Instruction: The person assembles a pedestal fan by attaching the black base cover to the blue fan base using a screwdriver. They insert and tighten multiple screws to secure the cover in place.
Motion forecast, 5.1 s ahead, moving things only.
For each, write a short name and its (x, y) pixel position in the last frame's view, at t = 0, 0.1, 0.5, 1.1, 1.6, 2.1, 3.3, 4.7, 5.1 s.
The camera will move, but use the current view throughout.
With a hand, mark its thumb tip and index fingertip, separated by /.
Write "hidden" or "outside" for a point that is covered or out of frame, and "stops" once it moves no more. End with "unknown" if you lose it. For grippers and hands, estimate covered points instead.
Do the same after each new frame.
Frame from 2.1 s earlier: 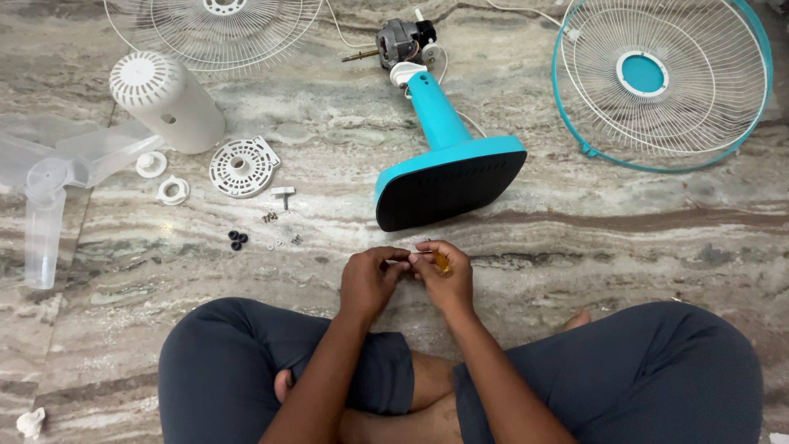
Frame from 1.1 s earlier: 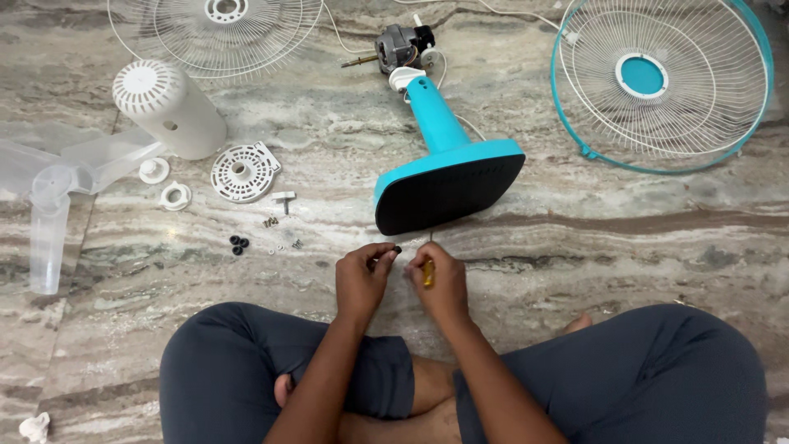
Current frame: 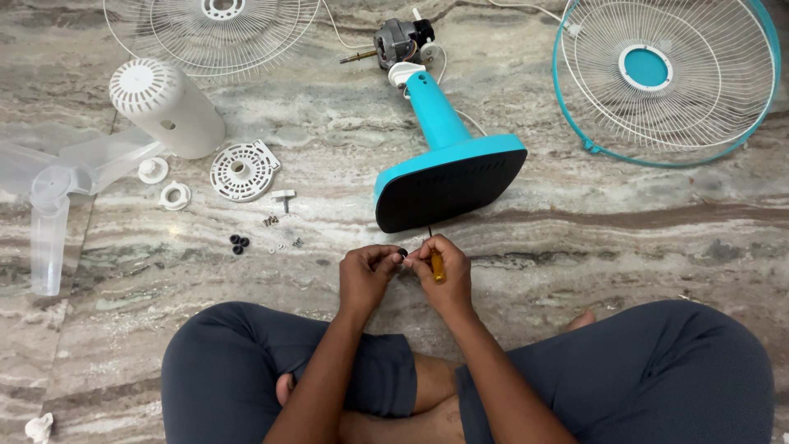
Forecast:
yellow-handled screwdriver: (436, 261) (437, 260) (437, 262) (441, 260) (443, 258) (445, 258) (447, 236) (434, 207) (439, 208)
black rubber foot: (402, 253) (403, 252) (405, 254) (406, 255) (407, 255) hidden (405, 217) (393, 190) (395, 189)
left hand: (398, 253)/(399, 249) (398, 256)/(399, 250) (399, 257)/(402, 248) (400, 258)/(404, 249) (403, 258)/(405, 254) (402, 257)/(403, 250) (401, 224)/(400, 213) (392, 195)/(387, 163) (392, 194)/(386, 164)
right hand: (409, 258)/(424, 259) (411, 257)/(424, 258) (410, 256)/(422, 257) (418, 255)/(425, 255) (418, 257)/(427, 254) (411, 254)/(427, 254) (415, 223)/(429, 229) (402, 190)/(418, 197) (412, 209)/(418, 185)

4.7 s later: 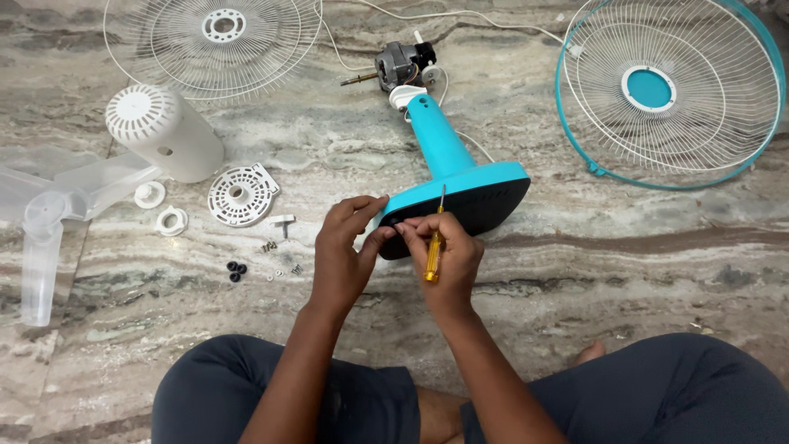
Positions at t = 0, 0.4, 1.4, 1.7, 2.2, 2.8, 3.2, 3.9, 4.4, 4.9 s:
yellow-handled screwdriver: (436, 241) (441, 241) (436, 274) (434, 272) (433, 270) (422, 263) (430, 273) (418, 261) (429, 273) (423, 263)
right hand: (403, 223)/(419, 230) (414, 242)/(420, 218) (432, 279)/(436, 262) (431, 277)/(436, 259) (431, 276)/(436, 258) (426, 277)/(431, 263) (425, 280)/(439, 267) (418, 266)/(419, 287) (420, 278)/(429, 259) (422, 280)/(428, 259)

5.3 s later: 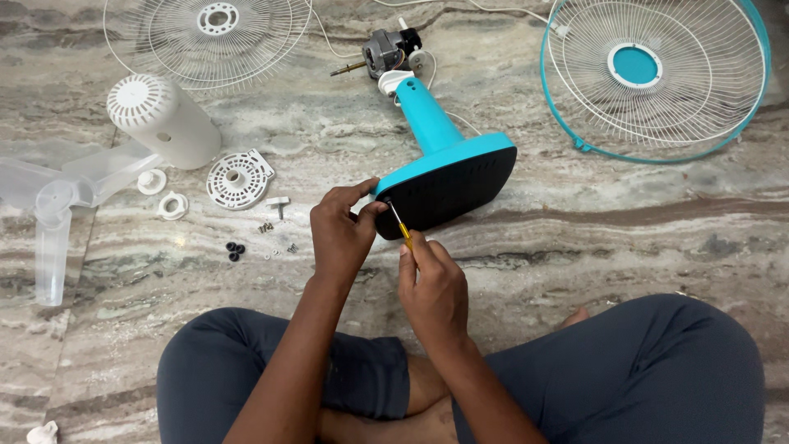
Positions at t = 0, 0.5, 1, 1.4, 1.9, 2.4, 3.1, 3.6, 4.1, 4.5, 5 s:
right hand: (404, 249)/(412, 231) (403, 251)/(410, 231) (402, 250)/(410, 229) (396, 249)/(398, 251) (411, 237)/(399, 244) (400, 243)/(402, 238) (401, 245)/(404, 238) (399, 236)/(396, 248) (397, 236)/(400, 240) (398, 245)/(401, 241) (413, 232)/(401, 242)

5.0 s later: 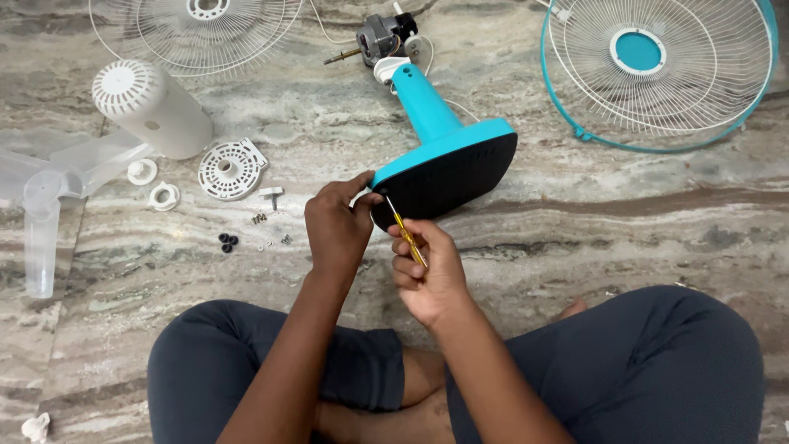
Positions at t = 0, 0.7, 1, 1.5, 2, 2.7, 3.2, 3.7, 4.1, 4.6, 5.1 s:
yellow-handled screwdriver: (406, 234) (398, 224) (404, 234) (409, 231) (404, 227) (403, 234) (398, 221) (396, 225) (424, 221) (409, 191) (416, 194)
right hand: (412, 223)/(399, 233) (401, 237)/(401, 238) (415, 226)/(394, 236) (400, 229)/(407, 231) (405, 230)/(403, 231) (412, 222)/(400, 231) (404, 224)/(397, 229) (406, 218)/(394, 227) (410, 216)/(403, 222) (388, 186)/(401, 187) (385, 194)/(408, 191)

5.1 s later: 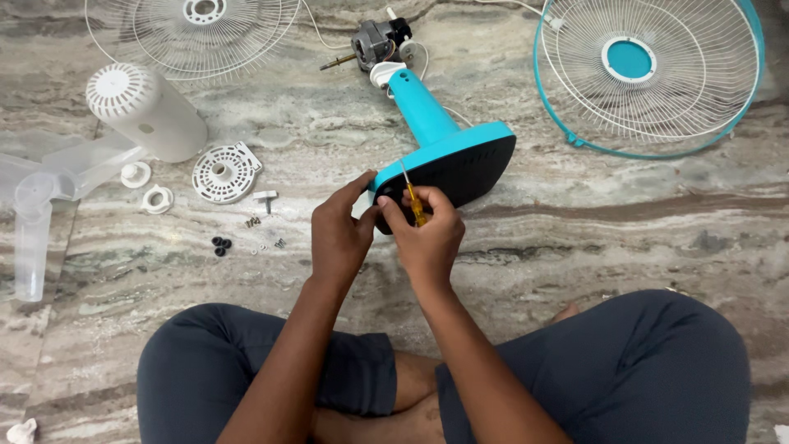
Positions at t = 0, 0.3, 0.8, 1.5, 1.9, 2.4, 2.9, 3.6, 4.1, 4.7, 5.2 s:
yellow-handled screwdriver: (414, 200) (413, 232) (370, 274) (362, 276) (363, 276) (362, 279) (361, 278) (363, 280) (365, 281) (378, 259) (380, 261)
left hand: (379, 204)/(371, 170) (380, 214)/(365, 178) (288, 235)/(285, 228) (269, 244)/(265, 237) (284, 248)/(274, 243) (283, 246)/(273, 243) (276, 240)/(275, 235) (268, 227)/(264, 222) (284, 224)/(278, 221) (355, 267)/(351, 251) (353, 274)/(354, 264)
right hand: (384, 199)/(406, 197) (392, 237)/(399, 242) (360, 280)/(365, 279) (358, 284)/(362, 280) (357, 283)/(360, 277) (358, 286)/(362, 282) (359, 288)/(363, 281) (358, 289)/(363, 283) (359, 287)/(363, 283) (365, 268)/(359, 262) (362, 270)/(361, 272)

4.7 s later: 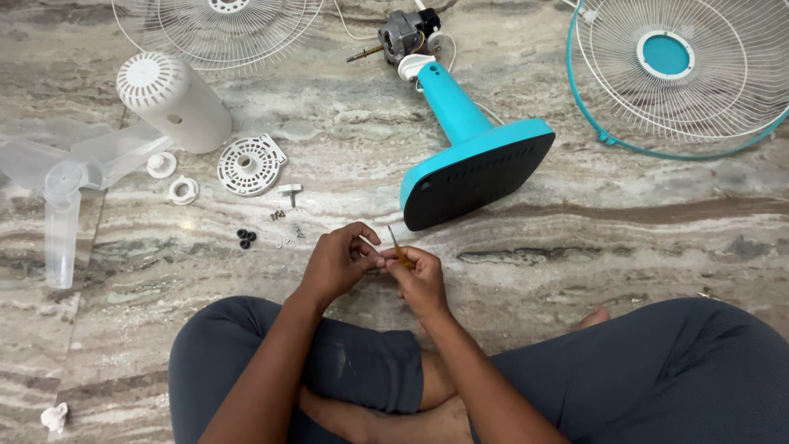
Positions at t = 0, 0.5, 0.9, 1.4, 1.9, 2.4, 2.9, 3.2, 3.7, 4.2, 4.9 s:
yellow-handled screwdriver: (401, 253) (403, 255) (405, 256) (402, 255) (398, 255) (396, 259) (397, 258) (402, 259) (406, 250) (440, 222) (492, 204)
black rubber foot: (251, 236) (251, 236) (251, 236) hidden hidden hidden hidden (252, 212) (351, 234) (419, 244) (467, 246)
left hand: (378, 260)/(374, 244) (376, 267)/(377, 258) (338, 235)/(333, 232) (283, 245)/(277, 238) (269, 229)/(271, 229) (243, 233)/(235, 221) (248, 233)/(245, 226) (257, 212)/(253, 204) (350, 241)/(346, 226) (416, 237)/(408, 218) (446, 221)/(445, 211)
right hand: (388, 261)/(382, 255) (385, 263)/(384, 265) (387, 259)/(385, 263) (384, 258)/(381, 261) (381, 263)/(379, 261) (383, 264)/(387, 263) (384, 264)/(390, 263) (389, 265)/(394, 264) (404, 250)/(404, 244) (422, 230)/(418, 226) (462, 222)/(459, 223)

